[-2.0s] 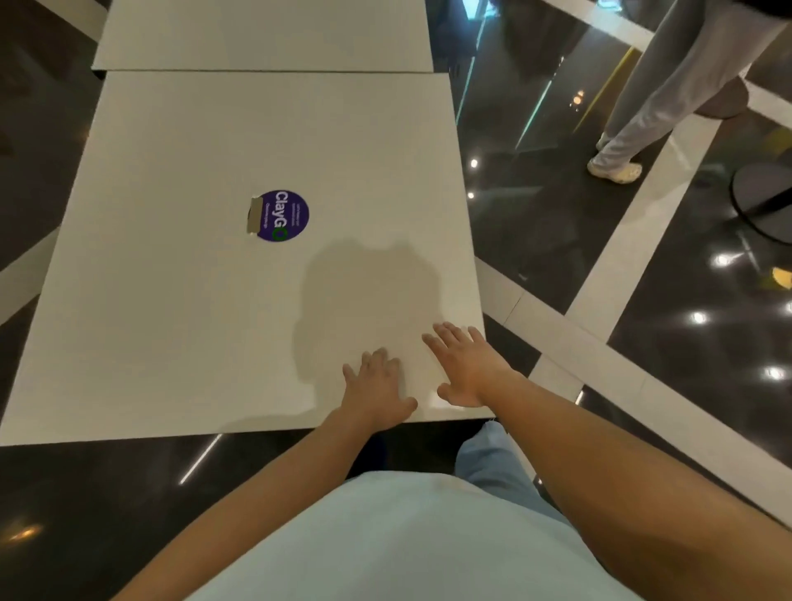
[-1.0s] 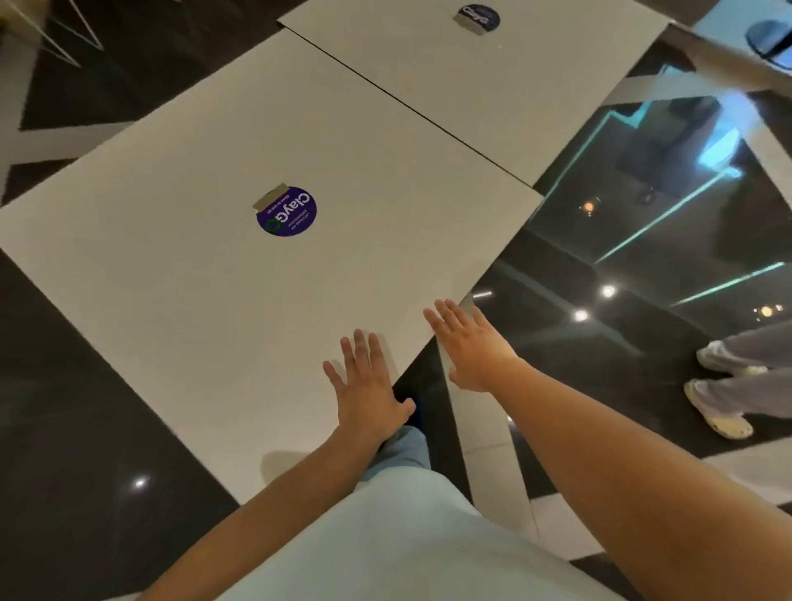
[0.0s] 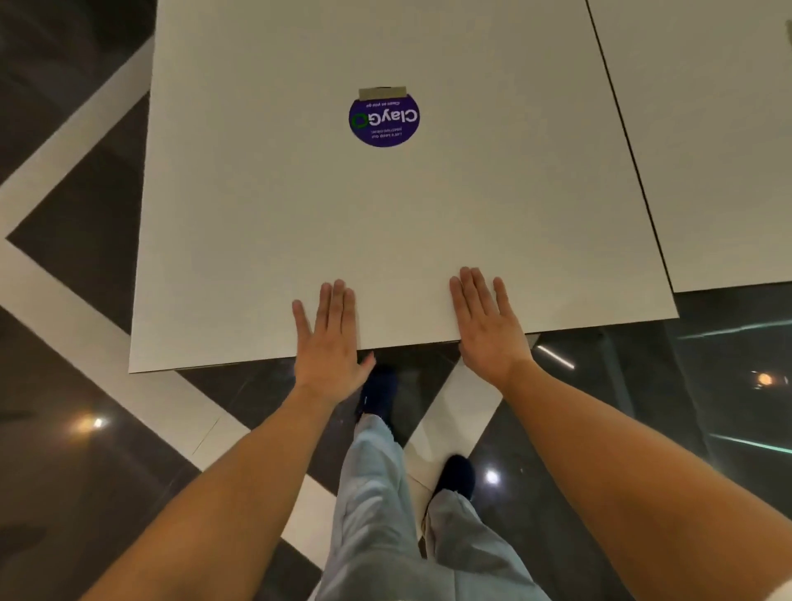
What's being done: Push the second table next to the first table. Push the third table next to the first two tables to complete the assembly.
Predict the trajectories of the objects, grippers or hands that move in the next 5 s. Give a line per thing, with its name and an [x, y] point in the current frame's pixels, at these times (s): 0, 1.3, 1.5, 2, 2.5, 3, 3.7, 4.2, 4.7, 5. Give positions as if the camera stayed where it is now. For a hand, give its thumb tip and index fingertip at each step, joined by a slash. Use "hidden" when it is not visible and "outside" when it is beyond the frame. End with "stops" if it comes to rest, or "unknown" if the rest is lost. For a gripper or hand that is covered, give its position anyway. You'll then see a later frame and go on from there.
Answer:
square white table with purple sticker: [384, 119] [379, 112] [382, 112] [367, 107] [370, 107] [379, 107] [373, 103] [380, 106] stops
left hand: [376, 352]/[342, 287] [359, 347]/[326, 273] [369, 347]/[335, 275] [332, 341]/[304, 265] [339, 340]/[309, 267] [372, 341]/[338, 269] [352, 335]/[322, 263] [370, 340]/[338, 269] [362, 349]/[331, 283] [315, 333]/[276, 272]
right hand: [464, 334]/[461, 276] [456, 317]/[444, 266] [472, 313]/[454, 264] [428, 320]/[422, 263] [434, 321]/[427, 262] [467, 302]/[450, 256] [453, 306]/[437, 259] [473, 306]/[450, 257] [422, 354]/[427, 280] [382, 330]/[399, 255]

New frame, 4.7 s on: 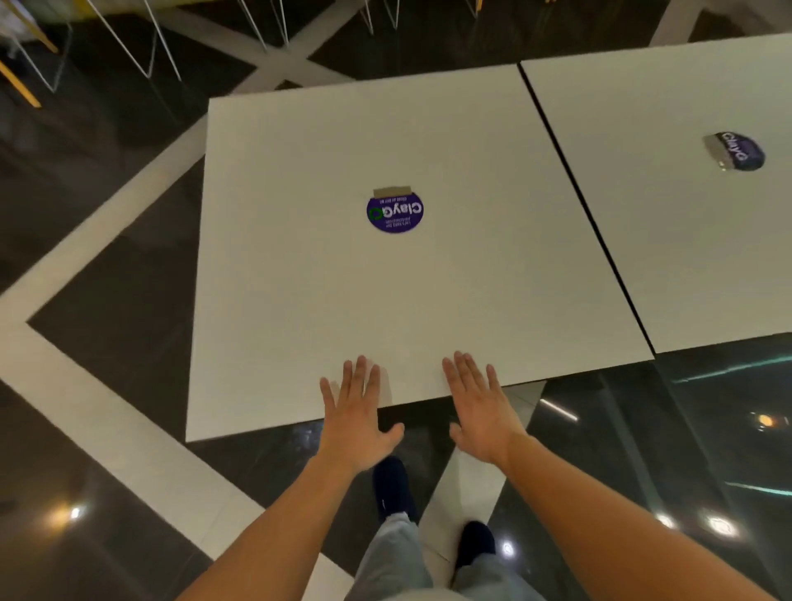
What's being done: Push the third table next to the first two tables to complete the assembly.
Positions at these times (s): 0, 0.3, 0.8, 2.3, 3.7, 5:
left hand: [400, 418]/[369, 360] [362, 407]/[324, 355] [283, 390]/[244, 350] [66, 173]/[77, 138] outside [405, 78]/[397, 84]
right hand: [451, 419]/[451, 355] [417, 400]/[427, 335] [323, 375]/[310, 314] [126, 188]/[146, 147] [290, 49]/[321, 52] [349, 69]/[342, 82]

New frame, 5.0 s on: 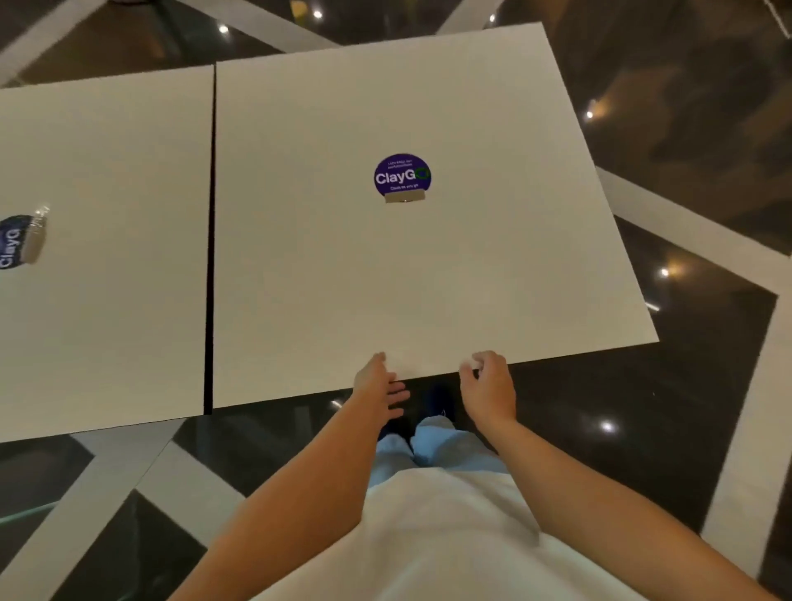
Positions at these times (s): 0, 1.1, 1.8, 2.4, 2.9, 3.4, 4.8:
left hand: [386, 359]/[397, 378] [321, 352]/[337, 368] [295, 357]/[301, 368] [294, 364]/[300, 373] stops
right hand: [468, 361]/[478, 358] [563, 331]/[539, 337] [527, 333]/[507, 337] [528, 339]/[510, 344] stops

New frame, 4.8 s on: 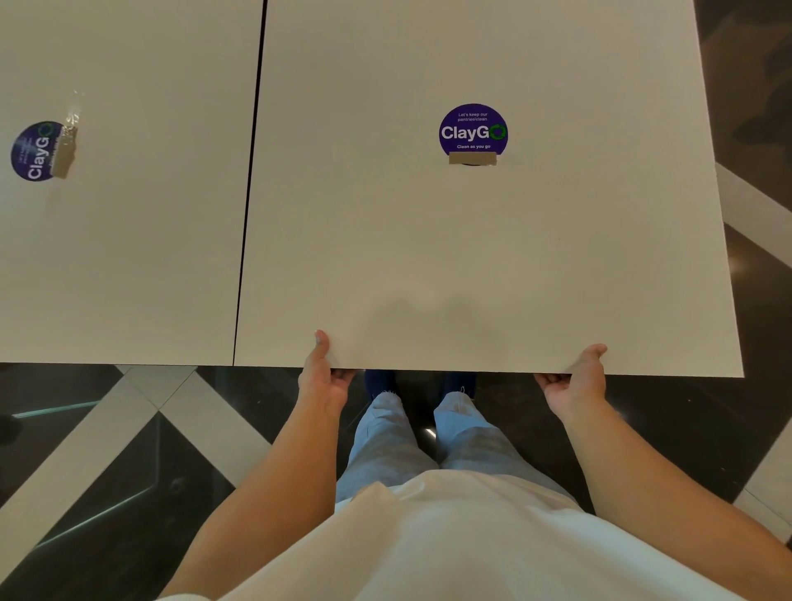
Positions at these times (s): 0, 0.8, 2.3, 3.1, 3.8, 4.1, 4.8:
left hand: [328, 331]/[334, 340] [339, 343]/[350, 361] outside/[783, 306] outside/[758, 155] [765, 111]/[710, 121] [706, 118]/[657, 121] [681, 144]/[641, 124]
right hand: [596, 341]/[570, 344] [590, 341]/[563, 349] outside outside [754, 93]/[710, 71] [693, 98]/[658, 73] [679, 91]/[648, 82]

